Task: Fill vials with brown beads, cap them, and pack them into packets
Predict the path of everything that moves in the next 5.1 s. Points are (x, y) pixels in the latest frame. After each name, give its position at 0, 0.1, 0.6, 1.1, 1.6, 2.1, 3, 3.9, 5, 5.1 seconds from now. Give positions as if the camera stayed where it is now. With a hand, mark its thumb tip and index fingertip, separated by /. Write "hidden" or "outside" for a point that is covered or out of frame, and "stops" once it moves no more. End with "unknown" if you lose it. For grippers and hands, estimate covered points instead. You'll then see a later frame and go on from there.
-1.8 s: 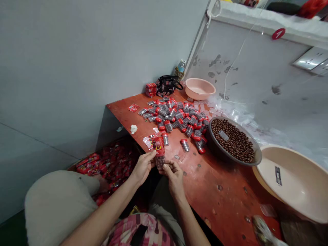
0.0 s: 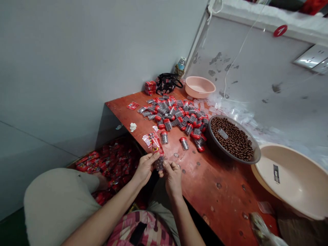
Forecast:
right hand: (166, 162)/(162, 165) (166, 162)/(163, 163) (163, 167)/(163, 160) (165, 164)/(163, 164) (165, 165)/(163, 164) (165, 165)/(163, 169) (161, 169)/(160, 168) (163, 167)/(162, 167) (162, 172)/(161, 170) (161, 174)/(161, 171)

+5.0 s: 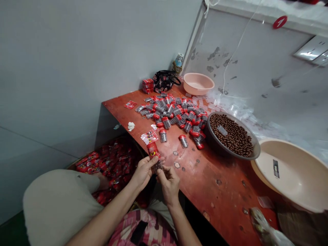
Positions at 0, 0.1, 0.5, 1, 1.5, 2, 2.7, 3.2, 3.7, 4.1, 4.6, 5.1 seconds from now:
red-capped vial of brown beads: (156, 163) (156, 164) (157, 163) (156, 165) (159, 161) (153, 159) (141, 158) hidden hidden hidden hidden hidden
red printed plastic packet: (153, 151) (152, 151) (155, 152) (154, 154) (158, 154) (150, 154) (139, 155) hidden hidden hidden hidden hidden
red-capped vial of brown beads: (163, 135) (163, 135) (163, 135) (163, 135) (163, 135) (163, 135) (163, 135) (163, 135) (163, 135) (163, 135) (161, 136) (156, 159)
red printed plastic packet: hidden hidden hidden hidden hidden hidden hidden (149, 138) (151, 135) (151, 157) (143, 152) (149, 147)
left hand: (157, 157)/(159, 157) (159, 157)/(160, 156) (159, 159)/(162, 160) (159, 161)/(162, 162) (158, 161)/(159, 167) (151, 158)/(154, 160) (143, 161)/(143, 163) (143, 150)/(142, 142) (151, 140)/(153, 136) (152, 155)/(151, 158) (144, 149)/(143, 152) (148, 144)/(148, 145)
right hand: (161, 170)/(160, 168) (160, 172)/(160, 170) (162, 167)/(161, 168) (160, 169)/(159, 169) (162, 164)/(161, 164) (157, 163)/(158, 162) (146, 162)/(149, 162) (151, 165)/(151, 164) (160, 151)/(160, 146) (154, 152)/(154, 145) (160, 138)/(163, 140) (159, 164)/(158, 163)

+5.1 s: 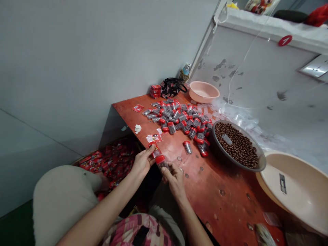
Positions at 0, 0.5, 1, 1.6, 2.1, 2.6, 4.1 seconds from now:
red-capped vial of brown beads: (162, 163) (164, 160) (164, 159) (163, 161) (161, 163) (159, 164) (153, 161)
left hand: (155, 147)/(154, 148) (158, 149)/(158, 150) (162, 154)/(162, 153) (162, 157)/(163, 159) (160, 157)/(161, 160) (161, 159)/(161, 164) (152, 162)/(153, 164)

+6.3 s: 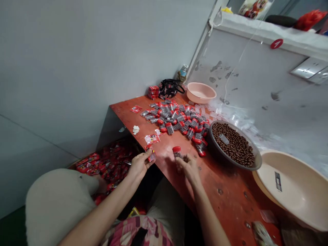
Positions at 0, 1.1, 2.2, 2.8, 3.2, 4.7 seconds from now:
red-capped vial of brown beads: (177, 154) (161, 161) (162, 162) (161, 162) (157, 160) hidden
red printed plastic packet: (150, 153) (155, 150) (159, 148) (157, 151) (153, 150) hidden
left hand: (152, 151)/(151, 153) (156, 149)/(155, 150) (161, 156)/(162, 159) (162, 158)/(163, 162) (157, 155)/(159, 156) (152, 142)/(154, 138)
right hand: (177, 158)/(179, 160) (160, 167)/(163, 167) (163, 165)/(164, 167) (161, 167)/(164, 168) (161, 167)/(161, 163) (159, 163)/(158, 165)

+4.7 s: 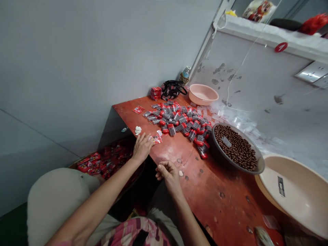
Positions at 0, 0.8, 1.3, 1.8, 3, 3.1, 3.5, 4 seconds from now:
red printed plastic packet: (154, 140) (150, 149) (147, 153) (159, 153) (155, 151) (156, 152) (159, 149) (162, 150)
left hand: (155, 143)/(156, 139) (149, 148)/(149, 153) (148, 155)/(147, 155) (161, 154)/(159, 154) (155, 151)/(155, 151) (155, 151)/(155, 151) (161, 153)/(160, 153) (164, 157)/(164, 161)
right hand: (161, 165)/(160, 166) (155, 143)/(158, 138) (176, 148)/(178, 143) (164, 149)/(164, 145) (172, 172)/(172, 166) (167, 174)/(167, 168) (165, 170)/(165, 166) (165, 169)/(164, 167)

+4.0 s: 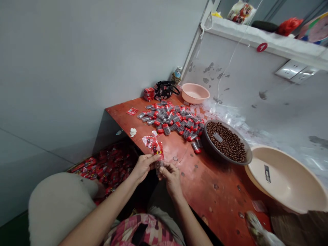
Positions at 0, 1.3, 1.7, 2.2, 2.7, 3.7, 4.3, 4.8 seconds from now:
red printed plastic packet: (157, 150) (156, 155) (158, 157) (139, 156) hidden hidden hidden hidden
red-capped vial of brown beads: (159, 164) (158, 166) (158, 166) (141, 160) hidden hidden hidden hidden
red printed plastic packet: hidden hidden hidden (153, 145) (152, 144) (152, 152) (145, 157) (145, 155)
red-capped vial of brown beads: (166, 129) (166, 129) (166, 129) (166, 129) (166, 129) (166, 129) (165, 128) (155, 162)
left hand: (159, 157)/(160, 161) (159, 162)/(159, 164) (158, 164)/(161, 169) (140, 165)/(143, 165) (157, 152)/(159, 148) (151, 152)/(152, 154) (146, 151)/(145, 156) (145, 151)/(144, 153)
right hand: (162, 168)/(161, 166) (159, 171)/(159, 168) (161, 171)/(161, 169) (153, 169)/(156, 166) (163, 161)/(163, 163) (164, 133)/(167, 131) (163, 128)/(168, 127) (157, 165)/(156, 162)

